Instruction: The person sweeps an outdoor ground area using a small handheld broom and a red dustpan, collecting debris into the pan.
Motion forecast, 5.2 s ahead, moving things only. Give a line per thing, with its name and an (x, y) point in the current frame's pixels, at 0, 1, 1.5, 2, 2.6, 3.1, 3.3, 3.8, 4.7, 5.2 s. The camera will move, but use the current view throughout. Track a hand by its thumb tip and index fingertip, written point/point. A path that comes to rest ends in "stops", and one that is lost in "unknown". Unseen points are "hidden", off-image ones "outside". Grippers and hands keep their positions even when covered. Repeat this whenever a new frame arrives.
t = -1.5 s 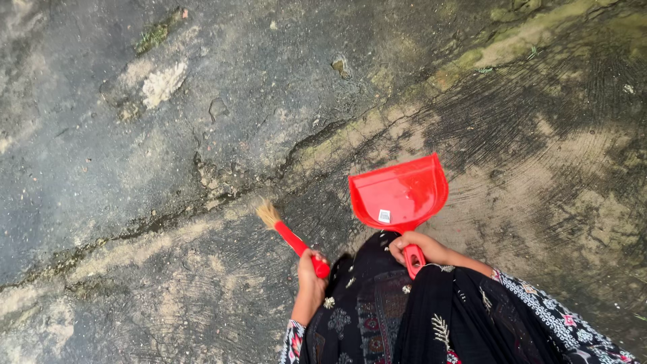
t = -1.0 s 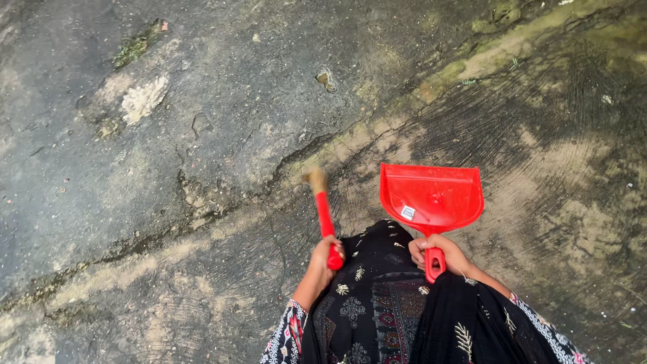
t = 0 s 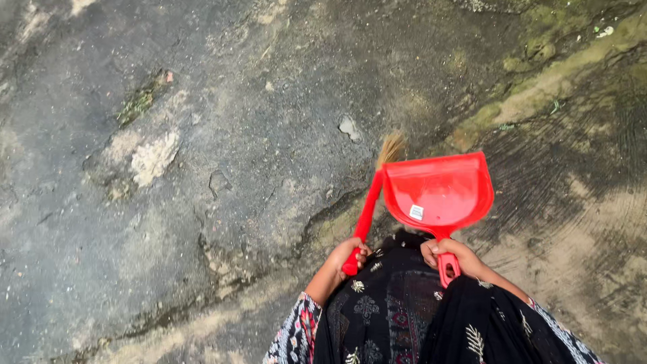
small straw broom with red handle: (374, 190) (301, 62) outside outside outside outside outside outside outside outside
red plastic dustpan: (439, 195) (459, 27) outside outside outside outside outside outside outside outside
left hand: (364, 246)/(364, 244) (337, 107)/(337, 109) (346, 5)/(350, 5) outside outside outside outside outside outside outside
right hand: (436, 250)/(439, 262) (453, 61)/(456, 77) outside outside outside outside outside outside outside outside

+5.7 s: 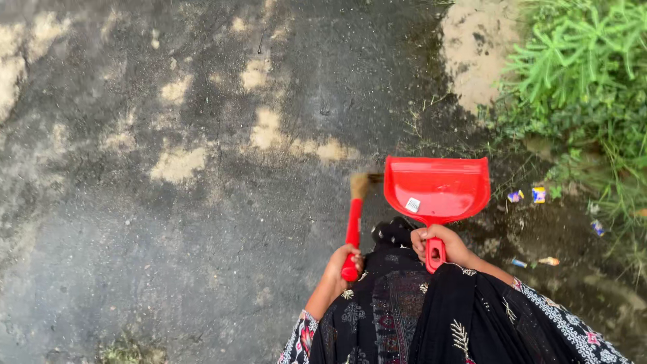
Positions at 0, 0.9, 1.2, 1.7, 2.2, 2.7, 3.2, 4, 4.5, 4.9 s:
small straw broom with red handle: (355, 214) (295, 40) (307, 54) (249, 33) outside outside outside outside outside outside
red plastic dustpan: (437, 193) (360, 39) (355, 21) outside outside outside outside outside outside outside
left hand: (357, 250)/(355, 252) (289, 98)/(295, 95) (294, 94)/(301, 93) (277, 48)/(276, 52) outside outside outside outside outside outside
right hand: (424, 232)/(426, 248) (347, 85)/(347, 97) (341, 54)/(339, 70) outside outside outside outside outside outside outside

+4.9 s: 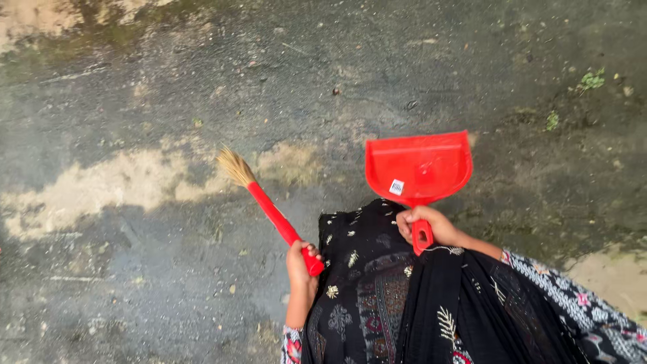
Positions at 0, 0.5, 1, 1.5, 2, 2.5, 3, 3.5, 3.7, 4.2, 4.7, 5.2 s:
small straw broom with red handle: (264, 202) (339, 85) (328, 52) outside outside outside outside outside outside outside outside outside
red plastic dustpan: (419, 172) (453, 87) (421, 24) outside outside outside outside outside outside outside outside outside
left hand: (304, 242)/(305, 244) (328, 138)/(327, 140) (321, 88)/(318, 91) (303, 27)/(303, 31) outside outside outside outside outside outside outside outside
right hand: (409, 217)/(412, 232) (427, 125)/(422, 140) (395, 56)/(391, 71) outside outside outside outside outside outside outside outside outside

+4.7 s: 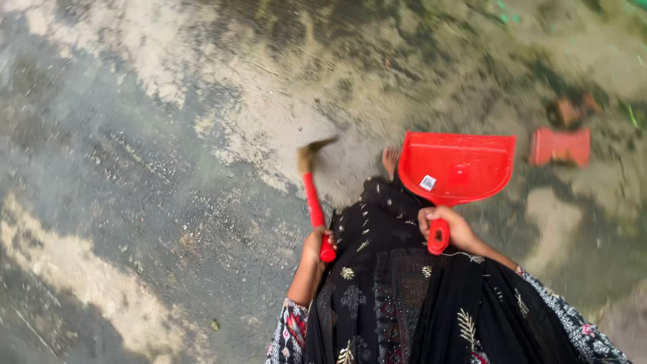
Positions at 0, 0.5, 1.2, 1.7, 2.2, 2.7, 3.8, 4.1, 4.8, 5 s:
small straw broom with red handle: (311, 192) (276, 99) (220, 120) (149, 76) (138, 153) (51, 81) outside outside outside outside
red plastic dustpan: (455, 170) (390, 57) outside (176, 22) outside outside outside outside outside outside
left hand: (330, 229)/(329, 232) (310, 169)/(311, 165) (255, 142)/(255, 146) (195, 134)/(199, 128) (151, 151)/(154, 154) (92, 95)/(96, 99) outside outside outside outside
right hand: (432, 213)/(428, 228) (396, 115)/(402, 127) (312, 31)/(318, 46) (205, 62)/(217, 68) (125, 28)/(133, 33) (88, 8)/(99, 18) outside outside outside outside

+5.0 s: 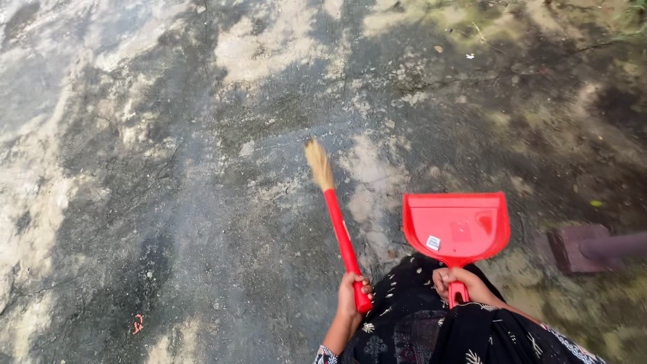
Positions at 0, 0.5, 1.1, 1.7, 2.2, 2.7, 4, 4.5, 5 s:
small straw broom with red handle: (335, 211) (374, 184) (337, 122) (364, 45) (293, 54) (299, 7) outside outside outside
red plastic dustpan: (456, 231) (426, 129) (438, 80) (404, 30) outside outside outside outside outside
left hand: (360, 277)/(357, 275) (359, 209)/(361, 212) (355, 145)/(355, 146) (342, 81)/(344, 84) (305, 54)/(305, 58) (320, 20)/(321, 22) outside outside outside
right hand: (447, 276)/(446, 288) (420, 170)/(421, 181) (429, 110)/(428, 120) (390, 55)/(389, 66) outside/(364, 4) outside outside outside outside

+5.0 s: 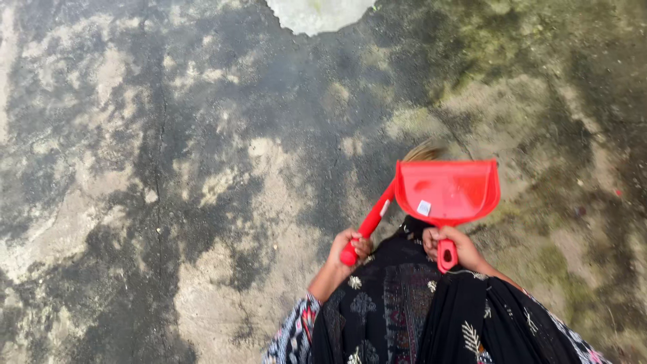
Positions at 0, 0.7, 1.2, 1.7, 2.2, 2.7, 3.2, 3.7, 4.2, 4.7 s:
small straw broom with red handle: (383, 203) (314, 95) outside outside outside outside outside outside outside outside
red plastic dustpan: (447, 194) (343, 36) (320, 18) outside outside outside outside outside outside outside
left hand: (360, 236)/(368, 239) (328, 122)/(336, 130) (345, 44)/(353, 55) outside/(316, 5) outside outside outside outside outside outside
right hand: (438, 233)/(433, 247) (371, 93)/(374, 100) (349, 56)/(353, 71) outside/(316, 16) outside outside outside outside outside outside

